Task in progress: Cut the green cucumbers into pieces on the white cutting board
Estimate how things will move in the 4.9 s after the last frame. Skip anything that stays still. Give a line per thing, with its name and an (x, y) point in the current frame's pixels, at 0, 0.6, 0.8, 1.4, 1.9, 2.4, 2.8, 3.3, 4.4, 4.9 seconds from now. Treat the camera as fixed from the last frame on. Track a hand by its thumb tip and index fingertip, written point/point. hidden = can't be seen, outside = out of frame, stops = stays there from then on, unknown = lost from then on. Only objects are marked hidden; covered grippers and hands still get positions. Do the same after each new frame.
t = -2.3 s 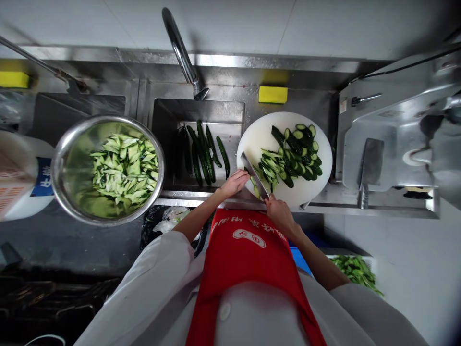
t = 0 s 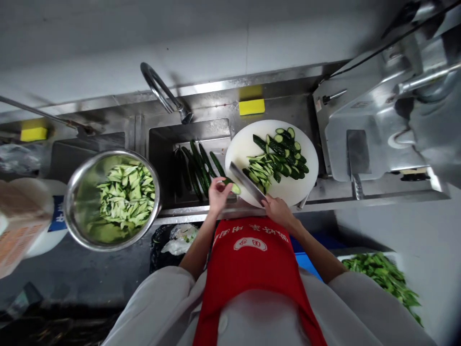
steel kitchen knife: (250, 185) (251, 184) (251, 186) (245, 182) (246, 184) (244, 183) (245, 184) (244, 183) (249, 195) (250, 191)
cucumber chunk: (232, 185) (246, 187) (246, 188) (244, 187) (243, 188) (244, 187) (244, 188) (244, 188) hidden hidden
left hand: (227, 181)/(220, 177) (245, 189)/(247, 187) (245, 189)/(248, 187) (244, 190)/(247, 187) (243, 190)/(246, 186) (242, 193)/(246, 190) (242, 193)/(247, 190) (242, 193)/(246, 190) (268, 160)/(274, 160) (273, 159)/(274, 155)

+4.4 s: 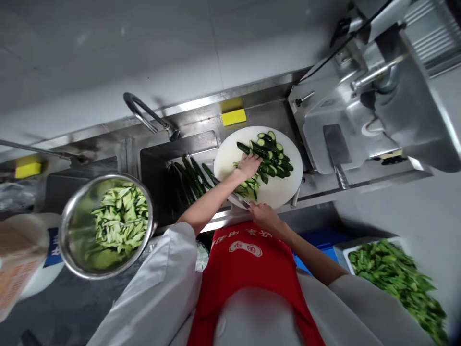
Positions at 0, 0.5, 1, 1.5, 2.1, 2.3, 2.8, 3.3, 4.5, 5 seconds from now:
steel kitchen knife: (241, 200) (241, 196) (244, 190) (242, 191) (238, 190) (239, 191) (237, 191) stops
cucumber chunk: hidden (255, 157) (216, 183) (235, 196) stops
left hand: (256, 165)/(262, 164) (258, 163)/(259, 159) (220, 182)/(214, 173) (234, 195)/(233, 191) (237, 197)/(241, 195) (237, 197)/(240, 195) (235, 198)/(240, 196) stops

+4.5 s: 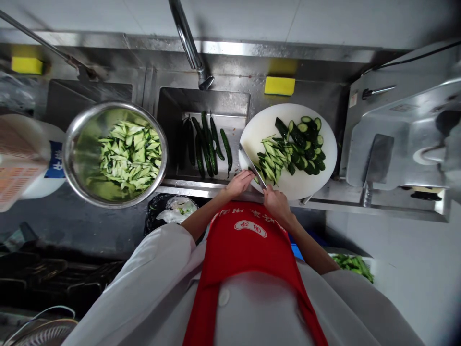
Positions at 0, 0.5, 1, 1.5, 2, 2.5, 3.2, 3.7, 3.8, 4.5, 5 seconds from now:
steel kitchen knife: (254, 170) (255, 169) (252, 168) (255, 181) (270, 179) (266, 173) (265, 174) (263, 172) (265, 173) (262, 171) (261, 170)
cucumber chunk: hidden hidden hidden hidden (304, 143) (258, 172) stops
left hand: (251, 180)/(257, 178) (251, 179)/(257, 177) (251, 180)/(256, 179) (296, 170)/(300, 172) (301, 146)/(307, 137) (258, 171)/(252, 172) (261, 177)/(264, 176) (260, 177)/(264, 176) (260, 178)/(263, 176) (258, 178)/(261, 177) (256, 179)/(260, 178)
right hand: (265, 192)/(268, 192) (265, 191)/(267, 191) (264, 188)/(266, 188) (269, 199)/(269, 197) (278, 197)/(278, 196) (277, 195)/(277, 195) (276, 198)/(275, 194) (274, 196)/(275, 193) (274, 196)/(275, 193) (271, 195)/(272, 194) (269, 193)/(271, 192)

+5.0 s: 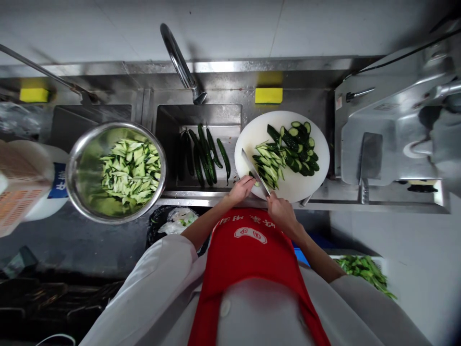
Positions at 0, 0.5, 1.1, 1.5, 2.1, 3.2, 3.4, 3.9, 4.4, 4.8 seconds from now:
steel kitchen knife: (257, 175) (255, 173) (255, 174) (256, 177) (257, 184) (265, 178) (263, 179) (260, 179) (258, 174) (259, 159)
cucumber chunk: (273, 132) (273, 132) (273, 132) (273, 132) (281, 130) (256, 178) stops
left hand: (254, 184)/(258, 182) (253, 186)/(257, 184) (253, 187)/(257, 184) (252, 186)/(257, 184) (276, 128)/(281, 126) (255, 176)/(250, 170) (253, 177)/(251, 175) (255, 180)/(259, 178) stops
right hand: (267, 197)/(269, 195) (265, 194)/(266, 194) (266, 197)/(268, 196) (267, 197)/(269, 198) (272, 201)/(273, 201) (274, 198)/(275, 198) (273, 199)/(274, 198) (276, 206)/(274, 200) (270, 197)/(271, 195) (269, 182)/(271, 182)

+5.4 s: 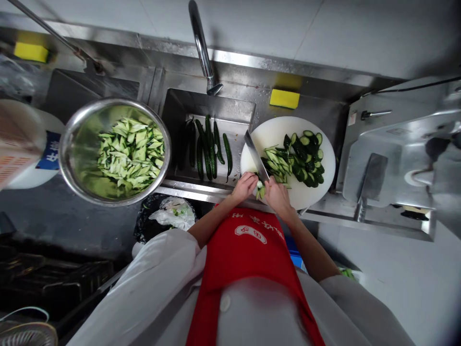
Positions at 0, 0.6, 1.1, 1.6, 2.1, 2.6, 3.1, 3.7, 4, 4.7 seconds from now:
steel kitchen knife: (258, 161) (266, 156) (259, 162) (258, 160) (259, 154) (259, 158) (259, 158) (259, 156) (253, 153) (256, 160)
right hand: (266, 183)/(268, 183) (273, 177)/(275, 179) (268, 187)/(270, 187) (266, 184)/(268, 185) (267, 174)/(269, 176) (268, 181)/(270, 182) (269, 180)/(271, 181) (269, 179)/(271, 180) (264, 175)/(266, 176) (267, 181)/(269, 182)

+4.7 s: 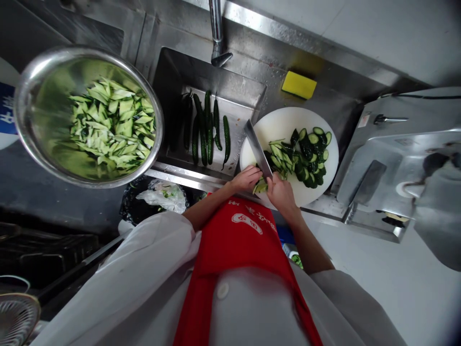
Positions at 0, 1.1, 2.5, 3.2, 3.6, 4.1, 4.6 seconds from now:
steel kitchen knife: (259, 153) (302, 157) (307, 212) (274, 179) (272, 179) (272, 180) (269, 182)
cucumber chunk: hidden hidden (309, 129) (253, 162) (255, 171) (255, 170) (260, 177)
pile of thin cucumber slices: (279, 159) (282, 168) (287, 165) stops
left hand: (259, 178)/(263, 178) (276, 181)/(276, 162) (312, 131)/(315, 119) (257, 161)/(248, 160) (255, 169)/(249, 168) (258, 174)/(253, 169) (260, 178)/(260, 178)
right hand: (269, 178)/(270, 178) (306, 190)/(310, 192) (311, 244)/(308, 240) (283, 201)/(281, 201) (279, 203)/(277, 201) (279, 203)/(278, 200) (276, 209)/(273, 204)

